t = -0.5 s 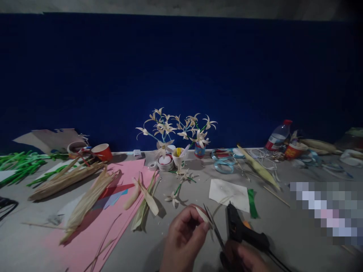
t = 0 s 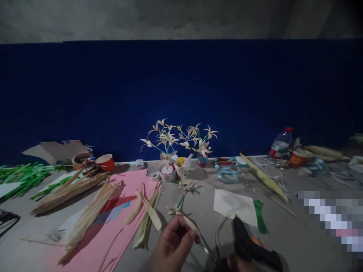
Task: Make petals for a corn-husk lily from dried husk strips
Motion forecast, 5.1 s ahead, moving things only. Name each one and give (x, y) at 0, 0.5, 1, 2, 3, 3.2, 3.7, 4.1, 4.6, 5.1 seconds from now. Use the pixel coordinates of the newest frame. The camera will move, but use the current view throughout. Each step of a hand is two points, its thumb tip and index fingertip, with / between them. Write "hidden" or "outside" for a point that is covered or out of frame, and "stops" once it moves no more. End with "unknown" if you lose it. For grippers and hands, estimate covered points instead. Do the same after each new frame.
black scissors: hidden (199, 254) (203, 263) stops
small corn-husk petal: (192, 225) (190, 223) (200, 244) (204, 242) (214, 243) (211, 242) (213, 243) (214, 244) (215, 246) (211, 242)
left hand: (196, 227)/(193, 237) (197, 229)/(191, 235) (200, 247)/(197, 248) (193, 238)/(199, 246) (202, 241)/(207, 248) (199, 236)/(206, 247) (200, 238)/(210, 250) (191, 242)/(200, 253) (195, 245)/(201, 258) (190, 240)/(198, 254)

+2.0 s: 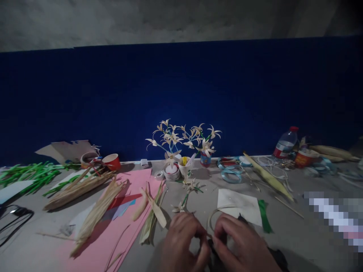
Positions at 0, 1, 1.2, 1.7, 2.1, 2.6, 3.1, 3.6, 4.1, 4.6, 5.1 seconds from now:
small corn-husk petal: (209, 238) (218, 240) (216, 239) (217, 239) (218, 240) (220, 242) (216, 238) (215, 242) (215, 245) (217, 251) (224, 242)
left hand: (198, 235)/(203, 242) (206, 238)/(212, 244) (204, 232)/(211, 243) (205, 235)/(214, 245) (196, 238)/(204, 248) (200, 241)/(206, 253) (195, 236)/(203, 249) (195, 236)/(195, 251) (203, 241)/(207, 241) (212, 253)/(210, 256) (213, 248)/(211, 253)
right hand: (218, 238)/(219, 247) (224, 236)/(227, 248) (226, 235)/(226, 246) (226, 240)/(226, 248) (232, 229)/(232, 241) (218, 238)/(218, 248) (218, 238)/(215, 242) (233, 235)/(221, 219) (217, 234)/(221, 238) (221, 240)/(223, 238) (227, 229)/(230, 231)

